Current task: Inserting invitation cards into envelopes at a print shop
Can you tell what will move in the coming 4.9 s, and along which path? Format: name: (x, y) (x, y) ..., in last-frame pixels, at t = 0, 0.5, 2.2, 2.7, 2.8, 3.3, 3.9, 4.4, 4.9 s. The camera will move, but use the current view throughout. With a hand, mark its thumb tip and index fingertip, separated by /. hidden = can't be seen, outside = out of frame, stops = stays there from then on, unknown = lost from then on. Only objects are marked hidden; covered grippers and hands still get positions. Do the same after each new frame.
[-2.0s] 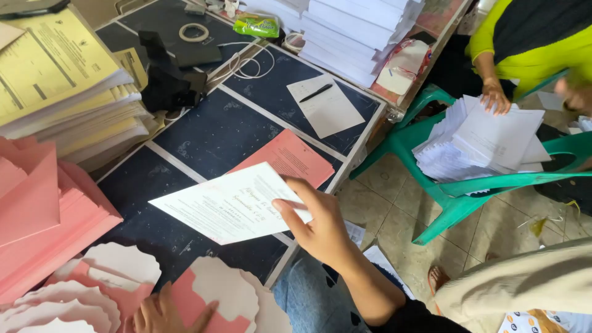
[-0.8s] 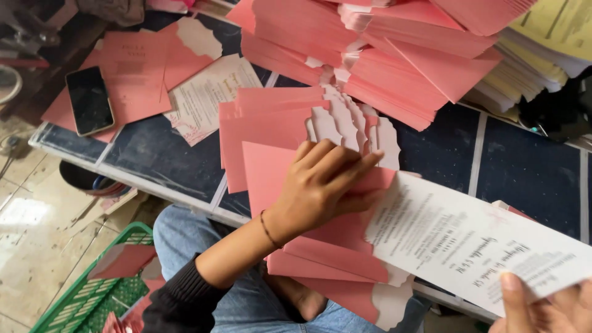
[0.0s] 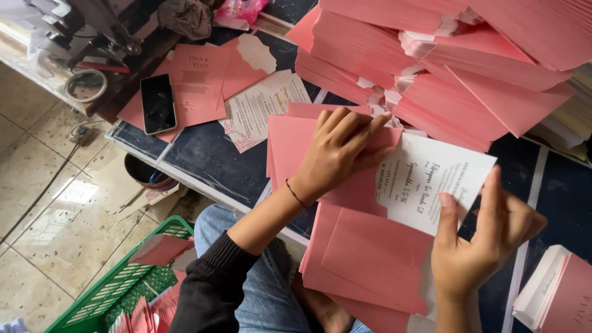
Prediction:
pink envelope: (338, 166) (379, 185) (352, 145) stops
black smartphone: (158, 104) (158, 104) (98, 115) (110, 116) (115, 115) (157, 108) hidden hidden hidden
printed invitation card: (572, 301) (572, 301) (572, 301) (572, 301) (572, 301) (572, 301) outside outside (492, 293)
pink envelope: (381, 259) (381, 259) (381, 259) (381, 259) (381, 259) (381, 259) (381, 259) (389, 251) (374, 225)
left hand: (391, 145)/(389, 111) (465, 192)/(473, 158) (152, 129)/(85, 130) (162, 131)/(94, 133) (163, 129)/(98, 129) (176, 128)/(157, 139) (441, 261)/(452, 218) (447, 254)/(461, 227) (438, 229)/(449, 204)
right hand: (445, 190)/(491, 170) (434, 210)/(471, 184) unknown

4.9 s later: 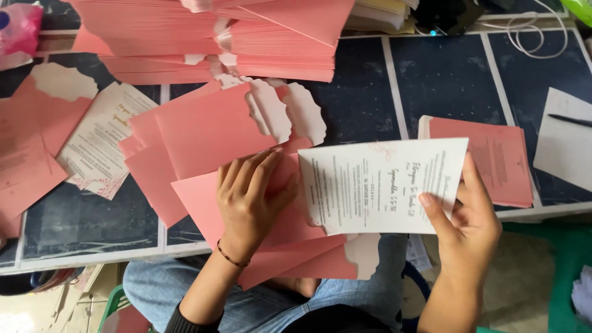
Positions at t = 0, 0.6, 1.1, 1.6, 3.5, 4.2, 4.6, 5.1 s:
printed invitation card: (381, 187) (352, 192) (375, 180) (369, 170) hidden hidden hidden hidden
pink envelope: (245, 203) (258, 206) (280, 180) (282, 182) (212, 130) stops
printed invitation card: (486, 162) (486, 162) (486, 162) (486, 162) (525, 162) (478, 178) (442, 172) (393, 202)
pink envelope: hidden hidden (299, 254) (299, 254) (299, 254) (297, 229) (290, 226) (228, 240)
left hand: (292, 174)/(280, 150) (306, 171)/(294, 152) (238, 191)/(214, 161) (237, 194)/(243, 188) (328, 212)/(304, 177) (314, 182)/(306, 167) (310, 183)/(304, 158) (280, 193)/(270, 175)
right hand: (425, 200)/(468, 156) (366, 206)/(395, 160) (382, 195)/(411, 157) (365, 194)/(368, 155) (588, 214)/outside (528, 210)/(563, 178) (489, 196)/(556, 159) (448, 212)/(497, 173)

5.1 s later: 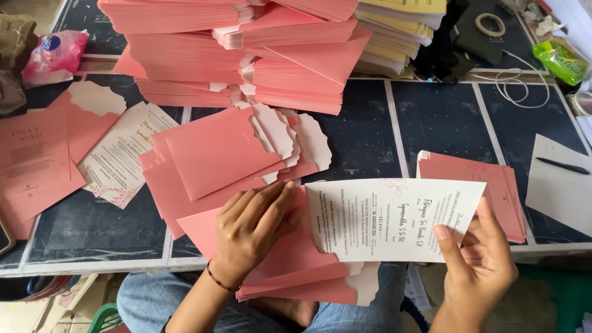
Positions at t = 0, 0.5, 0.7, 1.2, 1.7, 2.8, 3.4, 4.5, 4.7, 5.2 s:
printed invitation card: (393, 220) (386, 222) (396, 215) (396, 222) (376, 222) (378, 200) hidden hidden hidden hidden
pink envelope: (254, 231) (234, 233) (235, 229) (231, 232) (247, 229) (323, 196) (229, 146) (228, 135) stops
printed invitation card: (481, 180) (481, 180) (481, 180) (481, 180) (481, 180) (481, 180) (468, 196) (497, 171) (473, 180) (400, 200)
pink envelope: hidden hidden hidden hidden hidden (296, 247) (296, 247) (287, 235) (281, 235) (264, 228)
left hand: (296, 201)/(290, 183) (282, 198)/(279, 182) (286, 196)/(282, 182) (289, 197)/(284, 183) (296, 201)/(287, 181) (279, 215)/(261, 187) (194, 165)/(169, 158) (319, 208)/(302, 188) (317, 204)/(305, 188) (304, 197)/(293, 172)
right hand: (441, 232)/(482, 198) (438, 234)/(478, 205) (442, 228)/(484, 199) (448, 237)/(486, 204) (422, 230)/(452, 194) (368, 215)/(386, 177) (423, 196)/(452, 186) (564, 221)/(565, 211) (532, 220)/(551, 192) (440, 209)/(488, 173)

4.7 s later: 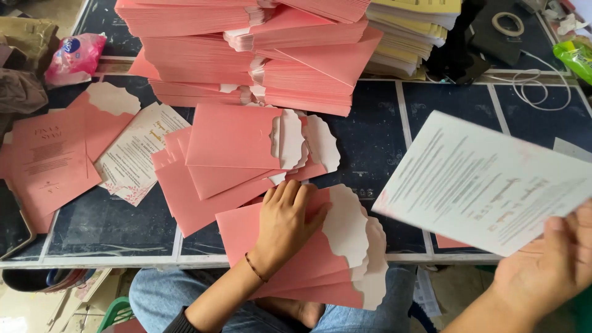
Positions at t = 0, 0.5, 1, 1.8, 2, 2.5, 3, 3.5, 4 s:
printed invitation card: (486, 183) (409, 202) (387, 221) (373, 200) (365, 197) (347, 199) hidden hidden hidden
pink envelope: (289, 236) (272, 228) (251, 227) (295, 201) (301, 203) (316, 205) (234, 142) (241, 152) (241, 152)
printed invitation card: (450, 242) (450, 242) (450, 242) (450, 242) (450, 242) (450, 242) (474, 202) (490, 194) (477, 186)
pink envelope: hidden hidden hidden hidden hidden (307, 241) (307, 241) (307, 241) (314, 226)
left hand: (326, 205)/(313, 189) (312, 198)/(302, 173) (307, 201)/(297, 177) (264, 201)/(225, 161) (261, 209)/(236, 179) (262, 214)/(255, 187) (199, 163)/(159, 138) (343, 238)/(315, 188) (334, 223)/(316, 186)
right hand: (548, 224)/(570, 196) (451, 212)/(502, 176) (439, 232)/(478, 195) (400, 217)/(429, 182) (394, 213)/(416, 180) (372, 214)/(374, 177) (434, 200)/(466, 192) (472, 214)/(473, 198) (545, 216)/(547, 195)

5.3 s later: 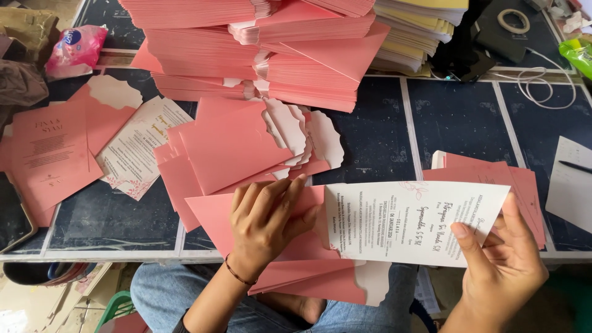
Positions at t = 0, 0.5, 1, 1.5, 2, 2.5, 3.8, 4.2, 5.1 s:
printed invitation card: (414, 222) (394, 227) (371, 227) (363, 233) (358, 234) (369, 225) hidden hidden hidden
pink envelope: (268, 225) (268, 230) (274, 228) (285, 228) (279, 241) (294, 229) (290, 204) (238, 147) (238, 147)
left hand: (317, 198)/(304, 175) (325, 207)/(315, 182) (330, 206)/(320, 181) (334, 209)/(326, 184) (323, 215)/(315, 187) (240, 211)/(207, 182) (240, 221)/(245, 218) (207, 168)/(162, 144) (332, 231)/(309, 188)
right hand: (463, 227)/(510, 196) (436, 228)/(475, 195) (389, 232)/(420, 201) (367, 245)/(391, 214) (362, 245)/(376, 207) (376, 236)/(390, 199) (413, 210)/(443, 188) (443, 211)/(459, 192) (442, 202)/(463, 195)

